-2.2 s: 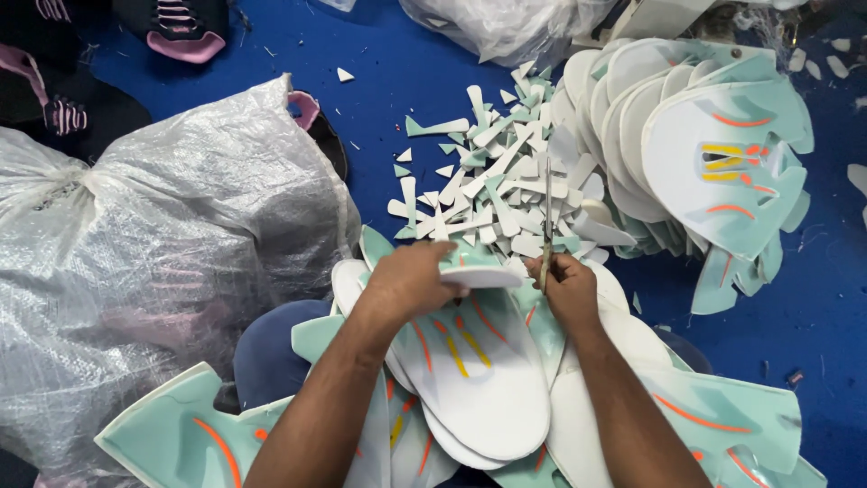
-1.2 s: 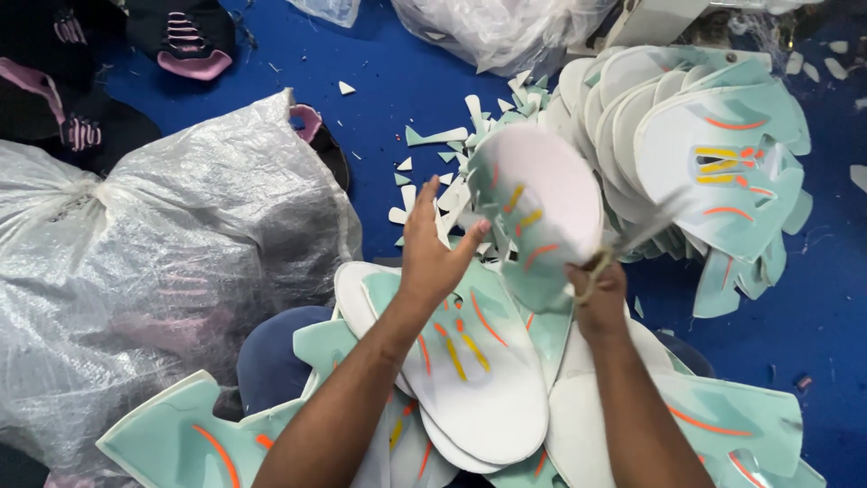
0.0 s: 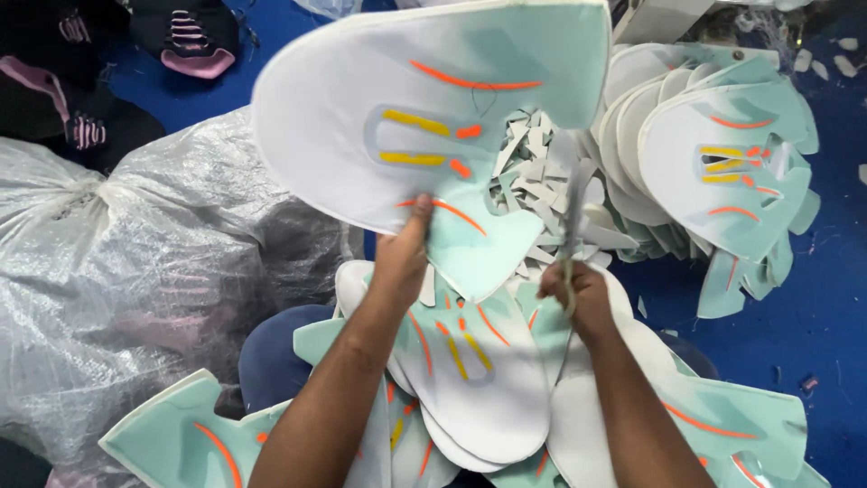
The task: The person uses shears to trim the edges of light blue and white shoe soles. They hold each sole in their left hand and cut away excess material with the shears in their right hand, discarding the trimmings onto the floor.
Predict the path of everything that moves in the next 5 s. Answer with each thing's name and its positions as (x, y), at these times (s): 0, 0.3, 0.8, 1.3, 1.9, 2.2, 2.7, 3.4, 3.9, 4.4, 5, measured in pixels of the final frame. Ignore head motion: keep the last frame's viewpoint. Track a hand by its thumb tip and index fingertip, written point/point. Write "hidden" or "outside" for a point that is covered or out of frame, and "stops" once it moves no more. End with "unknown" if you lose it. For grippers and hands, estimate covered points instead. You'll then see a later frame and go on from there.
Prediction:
metal shears with brass handles: (570, 237) (559, 237) (540, 237) (519, 268) (526, 268) (532, 265) (533, 267) (538, 246) (560, 226) (494, 250) (528, 245)
mint and white shoe panel: (427, 140) (508, 178) (506, 175) (512, 195) (528, 204) (534, 219) (533, 232) (544, 265) (579, 255) (534, 241) (559, 243)
left hand: (426, 198)/(433, 192) (474, 224)/(479, 216) (489, 229)/(486, 226) (451, 199)/(436, 170) (472, 215)/(462, 182) (482, 224)/(476, 195) (478, 221)/(476, 205) (489, 233)/(489, 202) (492, 233)/(489, 225) (458, 217)/(446, 187) (482, 232)/(479, 206)
right hand: (554, 272)/(555, 274) (527, 312)/(520, 295) (527, 309)/(522, 292) (503, 320)/(508, 325) (511, 318)/(513, 323) (514, 310)/(517, 318) (516, 305)/(518, 313) (521, 313)/(509, 293) (528, 304)/(519, 294) (518, 341)/(514, 334) (545, 307)/(522, 299)

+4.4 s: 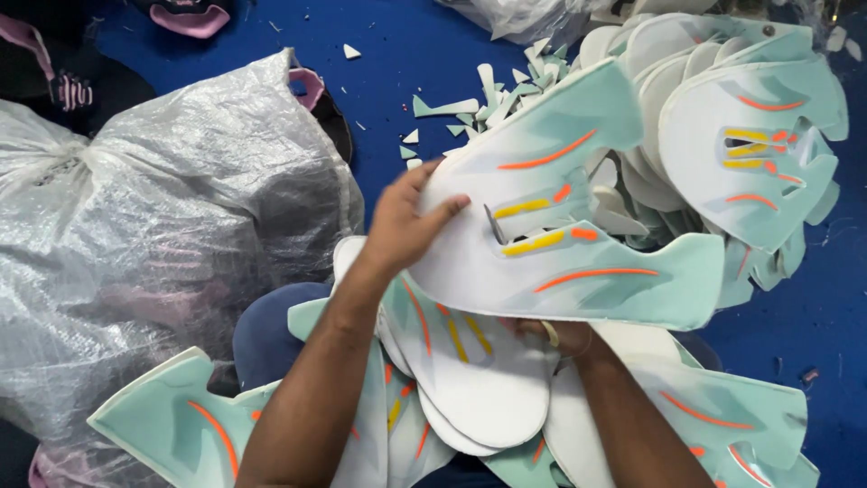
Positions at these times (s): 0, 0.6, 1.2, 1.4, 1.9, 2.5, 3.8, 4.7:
metal shears with brass handles: (497, 230) (532, 226) (528, 205) (543, 219) (548, 221) (563, 237) (533, 253) (552, 228)
mint and white shoe panel: (542, 224) (568, 226) (525, 186) (541, 195) (545, 212) (559, 237) (508, 210) (467, 192)
left hand: (464, 195)/(451, 163) (488, 211)/(485, 184) (486, 204)/(490, 194) (501, 220)/(493, 209) (510, 227)/(501, 219) (525, 250)/(513, 242) (499, 228)/(507, 240) (429, 189)/(493, 187)
right hand: (519, 325)/(514, 317) (546, 290)/(522, 281) (539, 301)/(523, 280) (534, 288)/(519, 273) (562, 267)/(531, 252) (586, 258)/(542, 240) (524, 308)/(508, 300) (526, 255)/(525, 263)

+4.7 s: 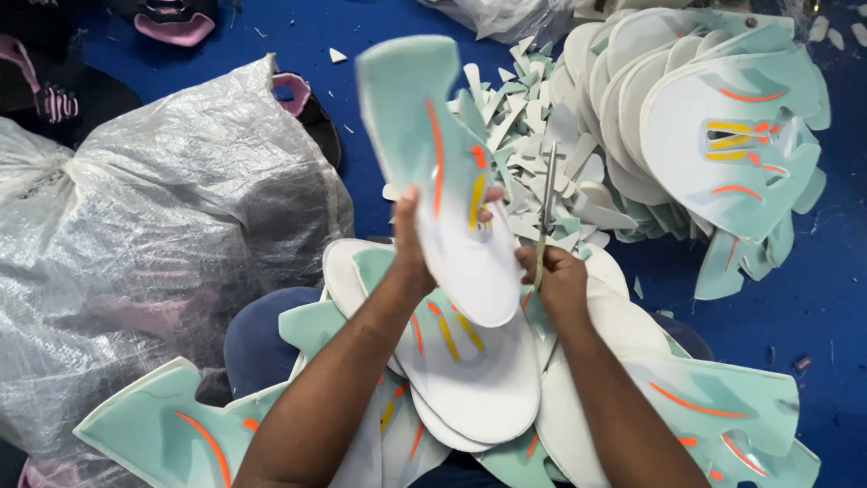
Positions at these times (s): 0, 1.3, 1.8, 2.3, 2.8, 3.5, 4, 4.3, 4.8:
metal shears with brass handles: (546, 224) (595, 214) (552, 234) (643, 231) (548, 233) (541, 225) (551, 225) (566, 229) (524, 258)
mint and white shoe panel: (458, 190) (721, 130) stops
mint and white shoe panel: (462, 339) (459, 331) (463, 256) (458, 190) (453, 106) (504, 150) (515, 160) (535, 177) (531, 188)
left hand: (418, 188)/(483, 184) (565, 383)/(536, 366) (481, 204)/(463, 202) (437, 191)/(440, 174) (431, 173)/(439, 167) (483, 213)/(481, 190) (491, 222)/(491, 200) (503, 233)/(498, 208) (464, 197)/(451, 157)
right hand: (520, 251)/(519, 259) (563, 239)/(562, 237) (519, 290)/(516, 251) (582, 259)/(587, 246) (523, 276)/(526, 274) (530, 287)/(520, 271) (522, 297)/(518, 270) (528, 282)/(516, 269) (506, 311)/(501, 304)

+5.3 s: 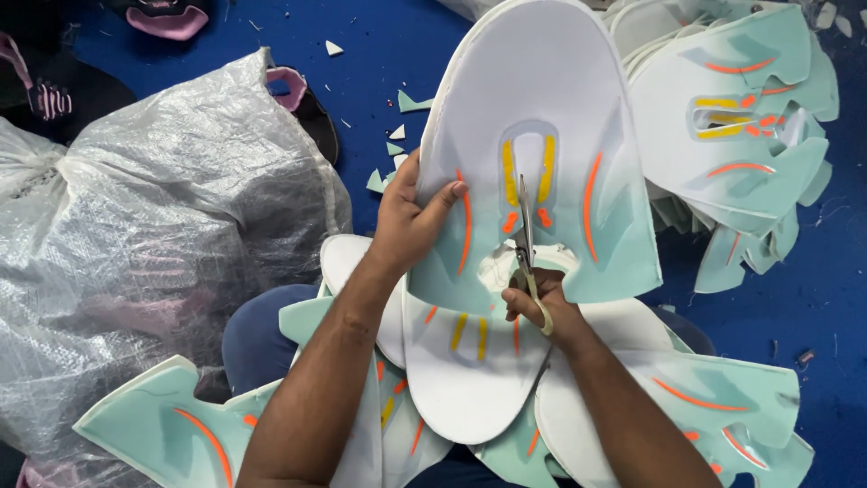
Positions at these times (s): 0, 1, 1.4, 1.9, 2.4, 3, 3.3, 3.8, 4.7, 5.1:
metal shears with brass handles: (524, 251) (528, 245) (524, 232) (526, 233) (536, 222) (553, 199) (556, 183) (534, 224) (538, 208) (535, 198)
mint and white shoe panel: (528, 176) (527, 204) (519, 218) (532, 242) (540, 242) (569, 227) (580, 181) (558, 221) (530, 188) (526, 184)
left hand: (463, 187)/(449, 147) (473, 198)/(467, 180) (456, 180)/(447, 155) (482, 203)/(477, 170) (491, 206)/(485, 176) (478, 201)/(475, 198) (507, 235)/(499, 221) (485, 207)/(481, 176) (500, 210)/(487, 196) (498, 205)/(486, 190)
right hand: (506, 295)/(511, 302) (507, 287)/(510, 290) (515, 306)/(500, 301) (505, 301)/(497, 270) (529, 305)/(505, 283) (519, 290)/(507, 270) (531, 283)/(527, 278) (552, 279)/(534, 267) (522, 283)/(506, 278) (534, 275)/(517, 275)

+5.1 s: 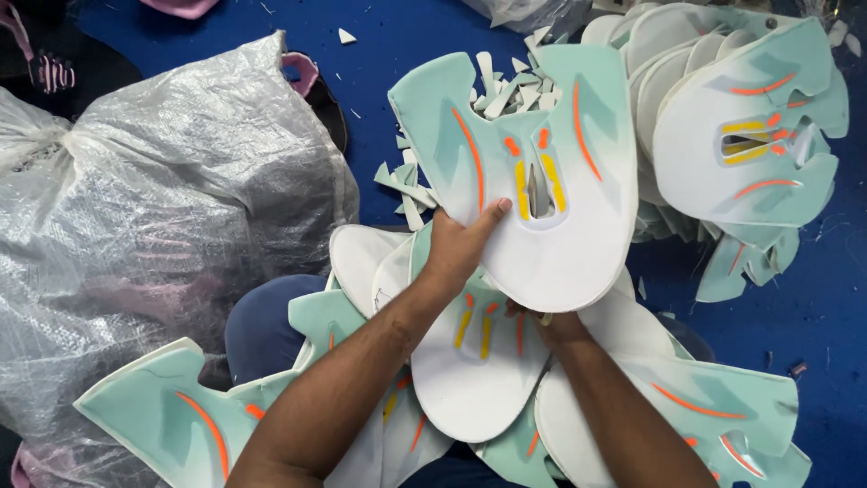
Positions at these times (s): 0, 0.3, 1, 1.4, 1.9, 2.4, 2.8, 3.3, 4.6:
metal shears with brass handles: (539, 199) (557, 212) (556, 218) (556, 215) (512, 287) (544, 235) (534, 239) (533, 237) (674, 236)
mint and white shoe panel: (536, 184) (556, 205) (555, 218) (557, 222) (478, 147) (467, 165) (502, 189) (507, 185) (739, 134)
left hand: (507, 204)/(494, 188) (524, 221)/(515, 209) (525, 231)/(513, 222) (526, 235)/(508, 228) (448, 183)/(456, 172) (458, 182)/(480, 185) (504, 212)/(507, 227) (512, 216)/(511, 226) (529, 232)/(536, 216)
right hand: (533, 276)/(516, 275) (535, 279)/(519, 270) (558, 271)/(537, 256) (565, 240)/(541, 222) (487, 285)/(495, 290) (529, 278)/(515, 272) (518, 295)/(506, 285) (507, 275)/(507, 282) (642, 230)/(628, 234)

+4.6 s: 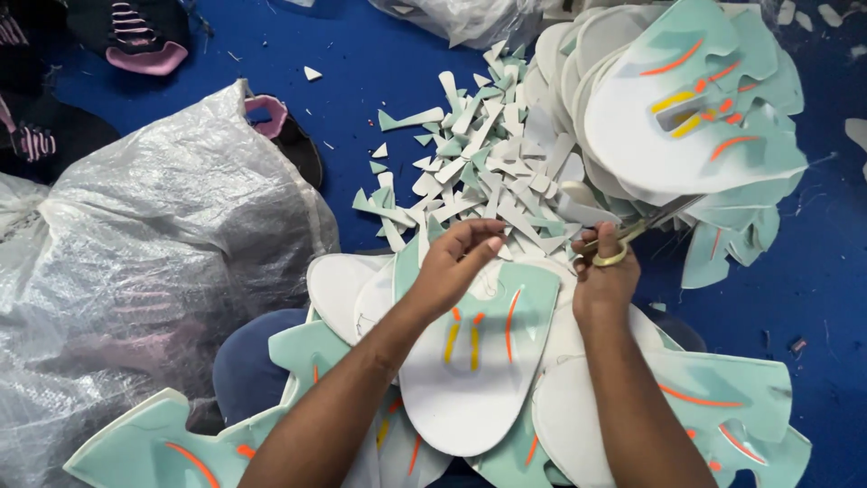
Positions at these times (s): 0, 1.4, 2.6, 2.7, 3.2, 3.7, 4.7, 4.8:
metal shears with brass handles: (642, 226) (542, 232) (536, 233) (537, 233) (533, 235) (502, 238) stops
left hand: (493, 242)/(501, 225) (496, 347)/(495, 308) (498, 347)/(493, 310) (499, 347)/(493, 309) (497, 346)/(494, 308) (497, 348)/(503, 301) (496, 348)/(495, 310) (497, 347)/(496, 309)
right hand: (610, 225)/(599, 230) (505, 255)/(500, 261) (501, 258)/(497, 262) (501, 259)/(496, 262) (500, 259)/(493, 264) (486, 273)/(484, 277) stops

